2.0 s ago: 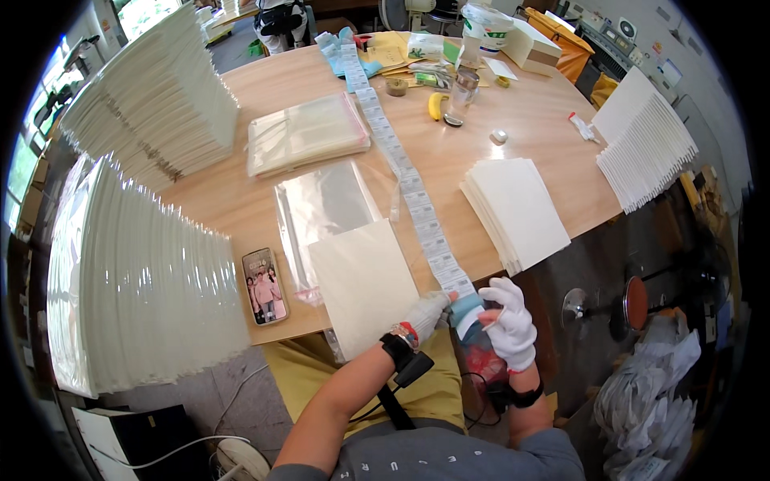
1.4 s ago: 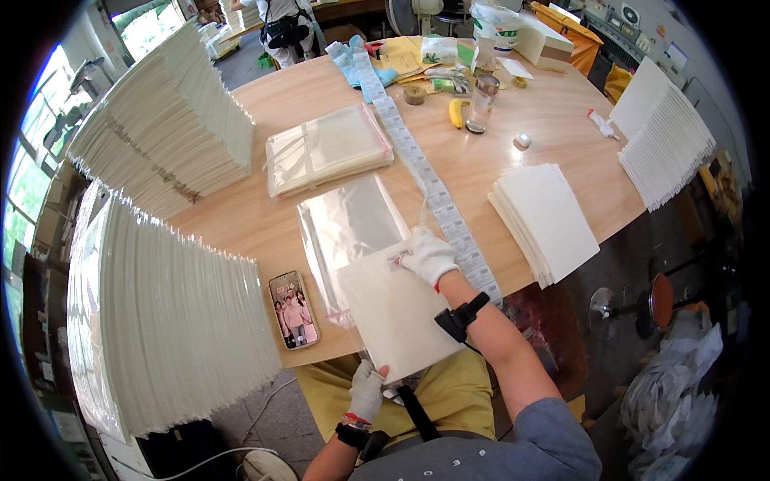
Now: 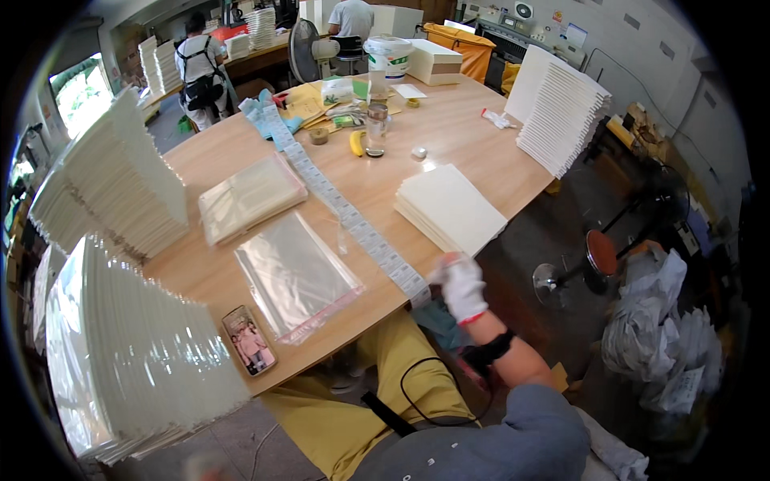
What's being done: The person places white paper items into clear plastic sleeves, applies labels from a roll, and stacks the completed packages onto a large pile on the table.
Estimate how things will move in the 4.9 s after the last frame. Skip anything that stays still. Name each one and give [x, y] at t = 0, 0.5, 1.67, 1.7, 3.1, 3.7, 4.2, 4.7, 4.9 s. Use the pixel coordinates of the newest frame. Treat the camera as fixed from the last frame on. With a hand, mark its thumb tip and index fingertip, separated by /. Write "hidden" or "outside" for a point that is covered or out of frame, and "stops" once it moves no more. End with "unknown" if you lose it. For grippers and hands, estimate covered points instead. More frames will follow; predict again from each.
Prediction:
white paper item: [454, 208] [455, 207] [389, 303] [389, 302] [336, 295] [335, 299] [338, 313] [345, 313] [337, 311]
clear plastic sleeve: [296, 274] [293, 277] [289, 270] [289, 272] [337, 299] [337, 302] [338, 313] [345, 313] [337, 311]
long strip of labels: [336, 202] [336, 202] [336, 202] [336, 202] [336, 202] [336, 202] [336, 202] [353, 215] [343, 218]
left hand: [220, 449]/[204, 438] [361, 299]/[356, 296] [313, 306]/[317, 307] [314, 307]/[320, 307] [329, 378]/[336, 374] [323, 372]/[323, 362] [326, 373]/[322, 378] [335, 366]/[327, 357] [389, 319]/[396, 322]
right hand: [450, 260]/[443, 262] [502, 227]/[495, 231] [442, 313]/[437, 305] [441, 316]/[436, 307] [340, 381]/[339, 375] [411, 322]/[408, 315] [398, 325]/[403, 323] [433, 301]/[439, 300] [434, 302]/[432, 300]

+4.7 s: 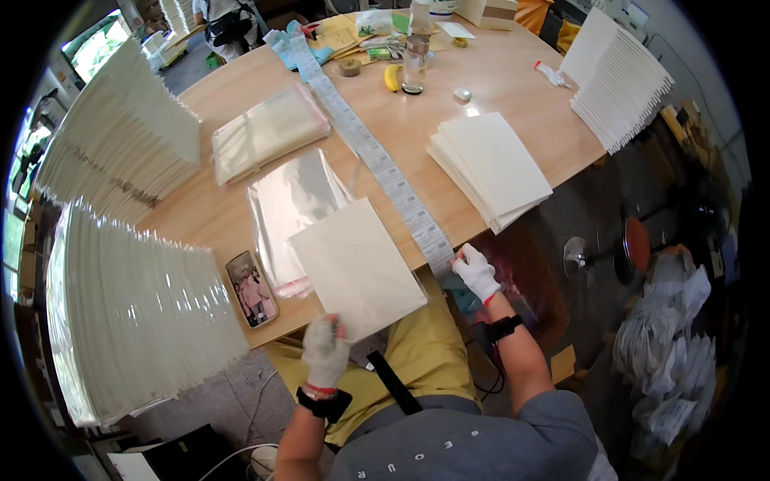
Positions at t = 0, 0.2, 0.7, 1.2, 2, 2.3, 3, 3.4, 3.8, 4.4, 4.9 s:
white paper item: [357, 268] [348, 265] [348, 265] [357, 277] [41, 306] [64, 324] stops
white paper item: [496, 165] [496, 165] [496, 165] [496, 165] [496, 165] [496, 165] [496, 165] [492, 163] [469, 187] [380, 270] [389, 273]
clear plastic sleeve: [357, 268] [348, 265] [348, 265] [357, 277] [41, 306] [64, 324] stops
clear plastic sleeve: hidden hidden hidden hidden hidden [304, 218] [304, 218] [304, 218] [306, 217] [292, 220] [299, 233]
long strip of labels: [374, 158] [353, 163] [339, 154] [341, 147] stops
small printed label: hidden [447, 273] [414, 240] [360, 231] [66, 126] [81, 216] hidden hidden hidden [82, 219] hidden
left hand: [341, 327]/[332, 316] [406, 279]/[413, 283] [426, 271]/[429, 275] [348, 339]/[345, 334] unknown
right hand: [457, 263]/[464, 261] [458, 267]/[456, 263] [427, 232]/[422, 228] [358, 219]/[358, 209] [112, 301]/[95, 266] [81, 345]/[80, 330] [543, 205]/[542, 203] [551, 186]/[548, 188] [534, 214]/[530, 201] [449, 272]/[444, 264] [459, 279]/[454, 277]

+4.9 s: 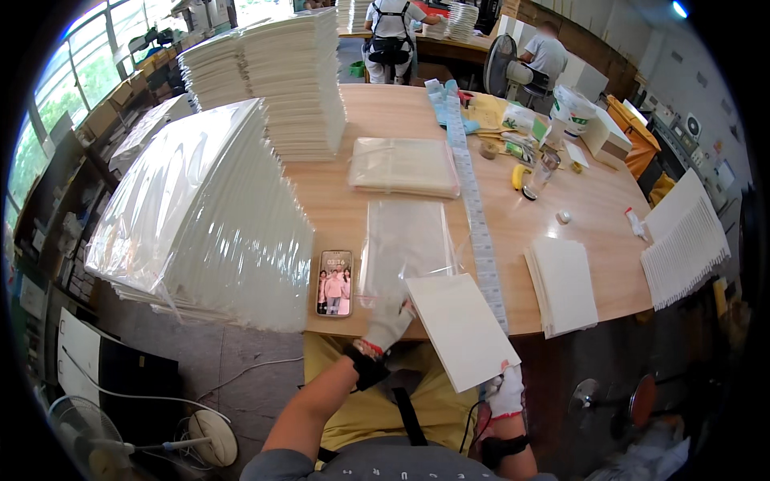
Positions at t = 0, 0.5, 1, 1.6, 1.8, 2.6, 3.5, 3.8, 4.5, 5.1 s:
white paper item: [462, 328] [440, 339] [432, 297] [428, 299] [434, 300] [426, 309] [426, 308] [432, 311] [431, 313] [169, 178]
clear plastic sleeve: [409, 262] [434, 314] [432, 299] [428, 304] [434, 305] [427, 309] [426, 308] [432, 311] [431, 313] [169, 178]
long strip of labels: [473, 204] [473, 204] [473, 204] [473, 204] [473, 204] [473, 204] [499, 232] [485, 211] stops
small printed label: hidden hidden hidden hidden hidden hidden [506, 347] [462, 286] [445, 271] [206, 112]
thin adhesive backing strip: hidden hidden hidden [485, 344] [528, 393] hidden hidden hidden hidden hidden
left hand: [410, 305]/[403, 304] [431, 383]/[435, 374] [419, 371]/[417, 370] [378, 360]/[390, 364] [372, 365]/[376, 357] [375, 349]/[373, 354] [495, 332]/[487, 343] [446, 353]/[441, 342] [401, 351]/[395, 342] [92, 234]/[100, 214]
right hand: [507, 360]/[503, 357] [471, 386]/[471, 383] [465, 360]/[460, 348] [506, 351]/[502, 353] [538, 388]/[537, 388] [468, 350]/[472, 347] [520, 353]/[523, 346] [479, 284]/[476, 283] [471, 321]/[475, 300] [207, 167]/[210, 163]

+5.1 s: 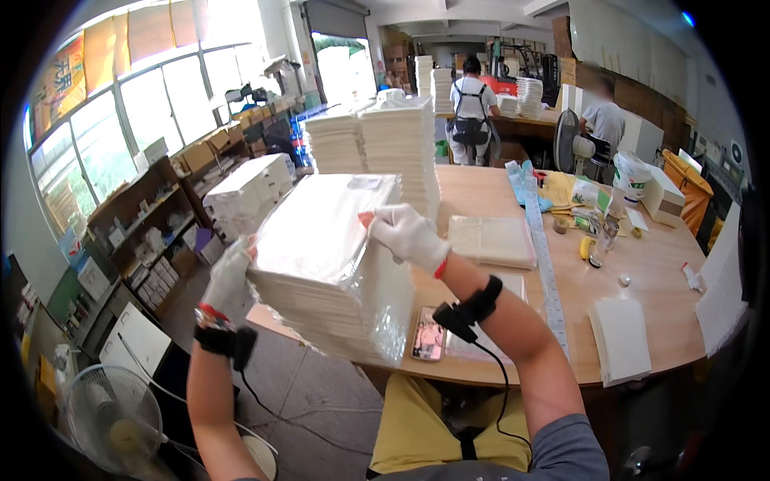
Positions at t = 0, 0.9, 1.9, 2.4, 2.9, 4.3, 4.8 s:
white paper item: [623, 339] [623, 339] [613, 339] [524, 374] [522, 371] [506, 354] [512, 348]
clear plastic sleeve: [493, 315] [493, 315] [493, 316] [496, 312] [494, 319] [506, 358] [512, 351]
left hand: [244, 246]/[250, 235] [247, 284]/[250, 268] [478, 340]/[475, 337] [470, 330]/[464, 333] [496, 361]/[509, 361] [453, 406]/[461, 410] [467, 400]/[468, 397]
right hand: [370, 221]/[366, 220] [568, 414]/[573, 416] [632, 373]/[629, 368] [553, 405]/[552, 403] [540, 415]/[539, 414] [621, 398]/[620, 397] [534, 404]/[536, 400]

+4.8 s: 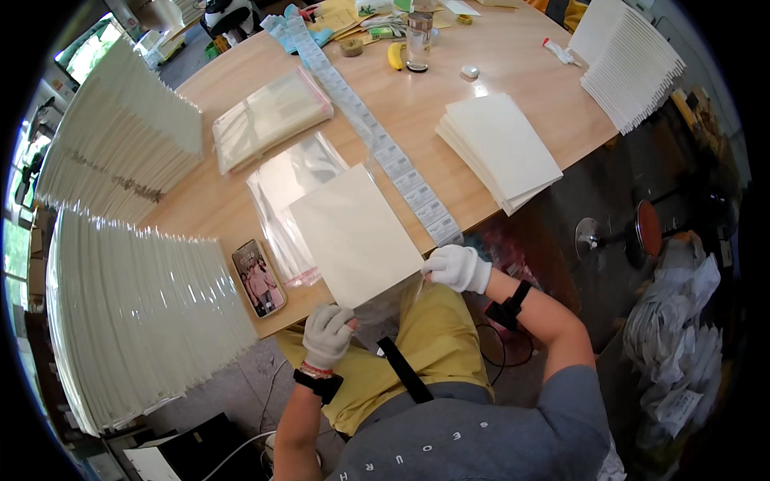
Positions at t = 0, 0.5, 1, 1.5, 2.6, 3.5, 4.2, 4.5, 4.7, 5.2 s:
white paper item: [356, 236] [361, 251] [355, 251] [355, 251] [258, 254] [59, 325] stops
white paper item: [504, 147] [504, 147] [504, 147] [504, 147] [504, 147] [504, 147] [508, 132] [501, 143] [407, 276] [389, 256]
clear plastic sleeve: [357, 242] [361, 251] [355, 251] [355, 251] [258, 254] [59, 325] stops
long strip of labels: [374, 135] [374, 135] [364, 141] [356, 130] stops
small printed label: hidden hidden [449, 259] [429, 220] [231, 162] hidden hidden hidden hidden hidden
left hand: [352, 321]/[349, 320] [335, 313]/[342, 317] [418, 263]/[418, 268] [439, 256]/[437, 253] [269, 384]/[238, 355] [191, 450]/[177, 431] [330, 265]/[326, 255] [317, 249]/[313, 247] [314, 249]/[311, 247] [306, 250]/[308, 254]
right hand: [432, 278]/[431, 273] [427, 268]/[432, 261] [464, 254]/[460, 244] [444, 222]/[439, 218] [359, 260]/[343, 228] [471, 219]/[469, 216] [547, 163]/[547, 178] [538, 195]/[533, 183] [485, 273]/[470, 265] [443, 291]/[442, 289]

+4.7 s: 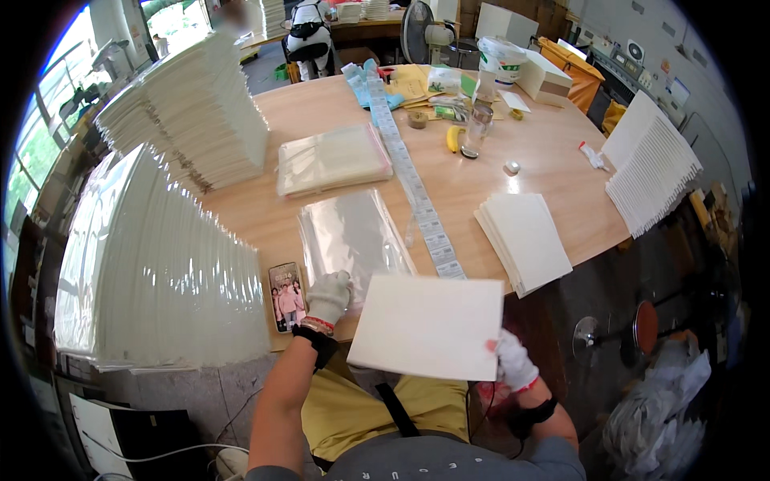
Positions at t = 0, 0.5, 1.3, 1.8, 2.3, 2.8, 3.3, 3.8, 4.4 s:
white paper item: [427, 327] [413, 309] [391, 281] [388, 280] [391, 281] [384, 287] [383, 301] [390, 301] [379, 299]
clear plastic sleeve: [354, 249] [343, 248] [390, 283] [388, 285] [391, 287] [385, 292] [384, 301] [390, 300] [379, 299]
long strip of labels: [411, 186] [411, 186] [411, 186] [411, 186] [411, 186] [411, 186] [411, 186] [425, 205] [420, 199]
small printed label: hidden hidden hidden hidden hidden hidden hidden [461, 314] [483, 332]
left hand: [346, 287]/[343, 284] [341, 285]/[340, 290] [403, 356]/[405, 352] [403, 364]/[398, 352] [360, 358]/[374, 357] [344, 363]/[346, 350] [353, 358]/[348, 359] [365, 345]/[362, 337] [460, 308]/[455, 316]
right hand: [492, 338]/[481, 330] [452, 349]/[451, 348] [405, 344]/[399, 340] [410, 342]/[399, 337] [369, 366]/[370, 362] [488, 348]/[487, 339] [440, 331]/[446, 332] [474, 314]/[480, 314] [494, 324]/[492, 319]

